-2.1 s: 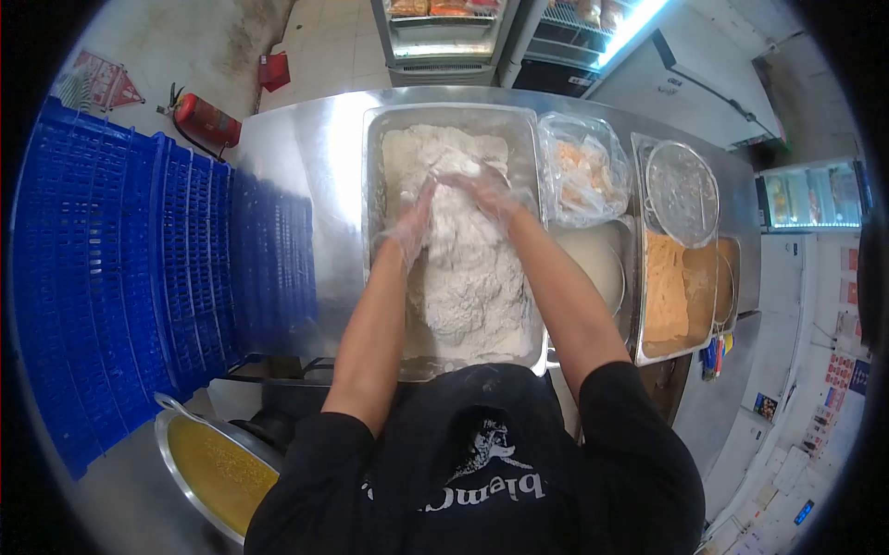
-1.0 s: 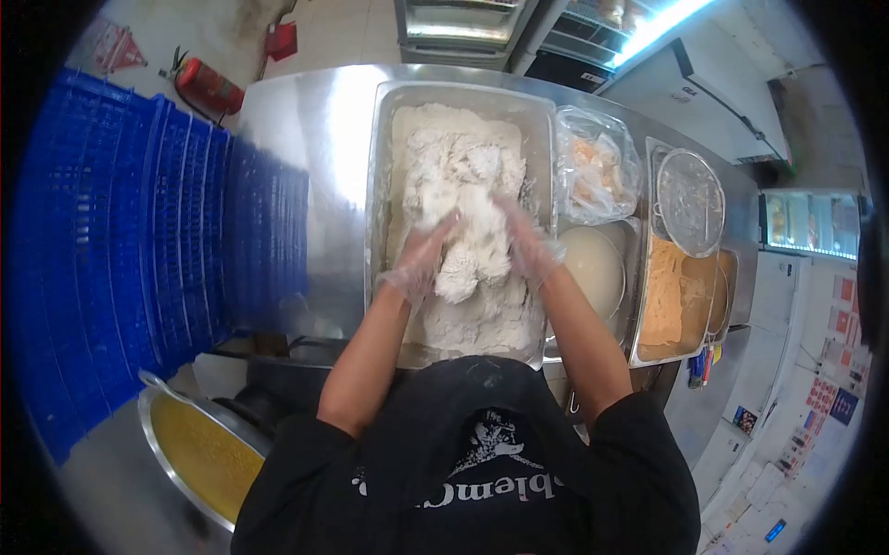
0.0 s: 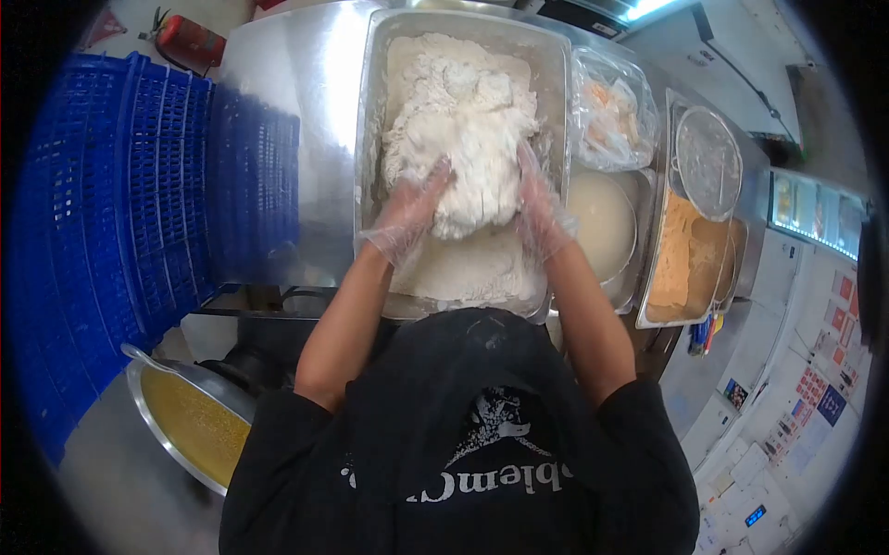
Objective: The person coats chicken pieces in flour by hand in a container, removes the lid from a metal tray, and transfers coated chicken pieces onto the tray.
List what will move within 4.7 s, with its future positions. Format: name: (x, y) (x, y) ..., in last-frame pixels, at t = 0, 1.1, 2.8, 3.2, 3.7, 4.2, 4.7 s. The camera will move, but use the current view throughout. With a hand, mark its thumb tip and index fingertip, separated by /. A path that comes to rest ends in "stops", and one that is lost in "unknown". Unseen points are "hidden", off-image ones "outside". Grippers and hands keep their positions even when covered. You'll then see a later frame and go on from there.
heap of floured chicken pieces: (469, 169) (460, 156) (469, 156) (468, 141) (471, 164) (465, 155) (467, 134)
left hand: (458, 171)/(436, 186) (444, 188)/(410, 186) (441, 87)/(424, 116) (435, 74)/(393, 87) (461, 89)/(420, 91) (446, 129)/(412, 151) (467, 124)/(433, 128)
right hand: (521, 157)/(499, 161) (508, 160)/(524, 155) (488, 103)/(512, 111) (499, 97)/(510, 78) (471, 90)/(491, 81) (469, 149)/(495, 127) (513, 115)/(489, 128)

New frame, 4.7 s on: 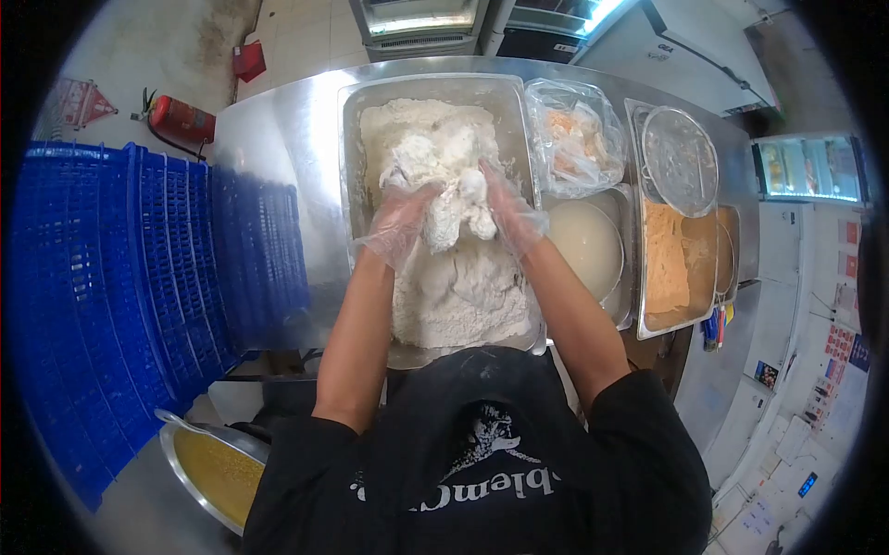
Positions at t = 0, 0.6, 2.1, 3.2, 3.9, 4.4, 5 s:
heap of floured chicken pieces: (443, 190) (439, 196) (447, 203) (453, 236) (474, 260) stops
left hand: (437, 185)/(411, 191) (427, 258)/(419, 272) (429, 209)/(380, 193) (428, 188)/(403, 185) (455, 165)/(467, 165) (404, 169)/(450, 173) (405, 177)/(445, 174)
right hand: (479, 166)/(462, 181) (454, 278)/(488, 249) (484, 201)/(500, 187) (471, 171)/(474, 171) (421, 200)/(420, 187) (464, 175)/(460, 169) (592, 186)/(500, 173)

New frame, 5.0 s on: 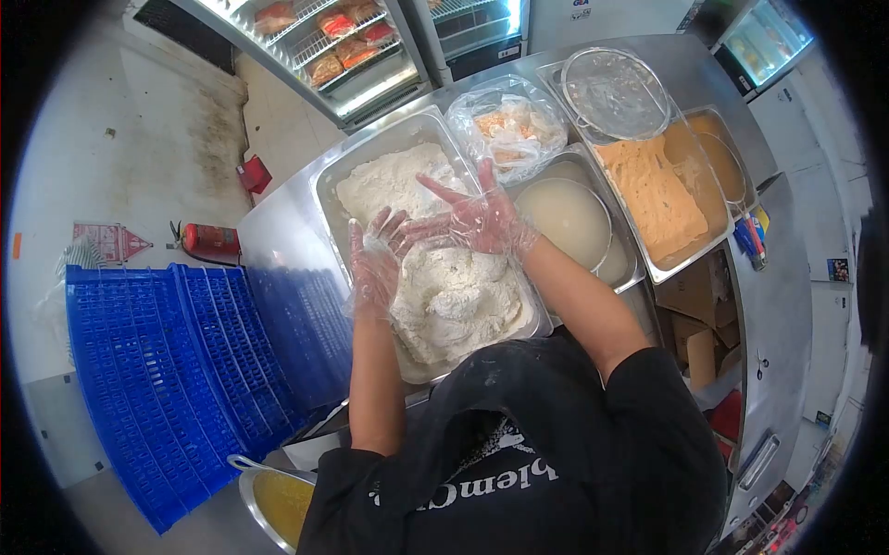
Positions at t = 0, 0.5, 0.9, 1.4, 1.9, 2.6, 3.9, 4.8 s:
round wire sieve: (614, 94) (614, 94) (614, 94) (614, 94) (619, 94) (664, 187) (655, 195) (655, 195)
shallow metal tray: (600, 92) (600, 92) (600, 92) (600, 92) (600, 92) (600, 92) (622, 90) (386, 184)
left hand: (351, 222)/(391, 209) (353, 224)/(390, 212) (349, 223)/(372, 212) (355, 226)/(370, 219) (350, 228)/(362, 221) (350, 226)/(352, 220) (445, 213)/(434, 208) (415, 279)/(404, 268)
right hand: (488, 159)/(418, 188) (436, 254)/(420, 186) (438, 207)/(440, 201) (676, 143)/(657, 145) (635, 126)/(634, 127) (685, 226)/(682, 223) (637, 127)/(634, 129) (392, 227)/(407, 219)

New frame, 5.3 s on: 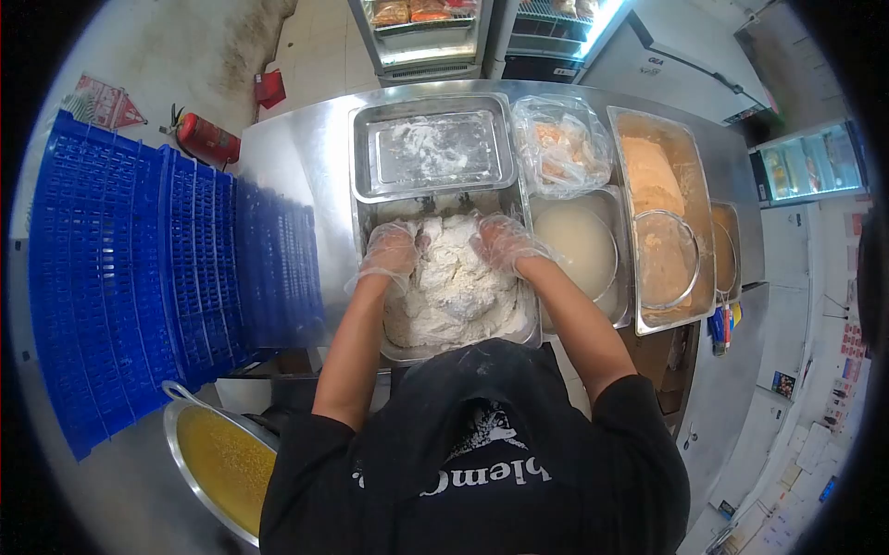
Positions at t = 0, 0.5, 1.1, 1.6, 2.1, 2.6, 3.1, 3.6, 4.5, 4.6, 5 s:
floured chicken piece: (406, 246) (410, 233) (418, 229) (430, 221) (432, 220) (421, 217) (420, 218) (410, 216) (396, 153) stops
floured chicken piece: (481, 239) (480, 226) (471, 221) (467, 215) (464, 215) (457, 215) (469, 216) (473, 212) (426, 149) stops
left hand: (428, 236)/(407, 234) (432, 230)/(414, 221) (429, 225)/(428, 226) (437, 224)/(438, 223) (444, 227)/(445, 227) (440, 223)/(442, 224) (443, 229)/(446, 225) (415, 218)/(419, 219) (404, 241)/(399, 229) (405, 236)/(400, 227) (407, 242)/(403, 240)
right hand: (474, 238)/(482, 224) (480, 229)/(478, 216) (484, 225)/(485, 225) (468, 214)/(468, 217) (465, 219)/(464, 219) (466, 214)/(466, 214) (468, 215)/(474, 216) (484, 212)/(484, 217) (460, 227)/(465, 221) (449, 224)/(459, 219) (461, 230)/(470, 220)

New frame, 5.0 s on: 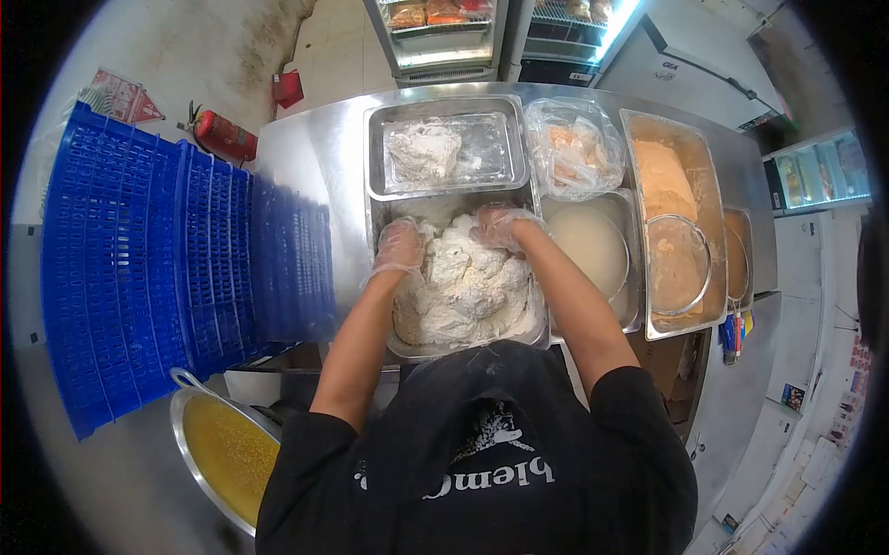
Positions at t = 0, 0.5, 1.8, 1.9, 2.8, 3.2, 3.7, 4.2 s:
floured chicken piece: (417, 236) (422, 233) (436, 218) (433, 216) (437, 210) stops
floured chicken piece: (483, 226) (490, 228) (467, 214) (478, 214) (478, 209) (479, 215) (472, 210) (472, 208)
left hand: (420, 240)/(415, 238) (424, 236)/(417, 232) (446, 228)/(447, 219) (442, 228)/(443, 224) (448, 226)/(447, 218) (448, 228)/(447, 224) (455, 221)/(459, 217) (456, 224)/(458, 219)
right hand: (473, 230)/(483, 221) (480, 232)/(491, 223) (471, 224)/(469, 223) (473, 216)/(472, 215) (480, 206)/(485, 216) (480, 214)/(480, 213) stops

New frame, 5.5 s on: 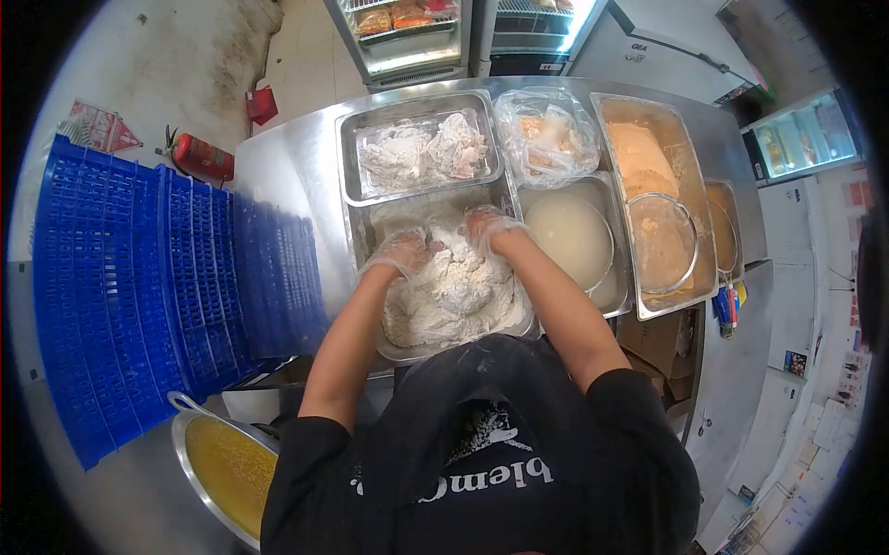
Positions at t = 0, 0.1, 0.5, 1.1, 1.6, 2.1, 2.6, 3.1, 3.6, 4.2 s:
floured chicken piece: hidden hidden hidden (406, 244) (397, 240) (397, 234) (400, 232) (411, 214) stops
floured chicken piece: hidden hidden hidden (474, 235) (473, 226) (472, 222) (471, 217) (460, 206) stops
left hand: (440, 244)/(421, 238) (442, 241)/(418, 236) (435, 243)/(408, 241) (426, 246)/(406, 235) (406, 243)/(394, 234) (407, 234)/(394, 225) (413, 234)/(405, 228) (432, 221)/(430, 219) (437, 222)/(436, 217) (432, 223)/(430, 200)
right hand: (465, 232)/(476, 228) (459, 231)/(473, 228) (470, 246)/(482, 237) (461, 231)/(472, 220) (470, 215)/(473, 213) (467, 210)/(467, 207) (475, 216)/(476, 219) (453, 208)/(454, 206) stops

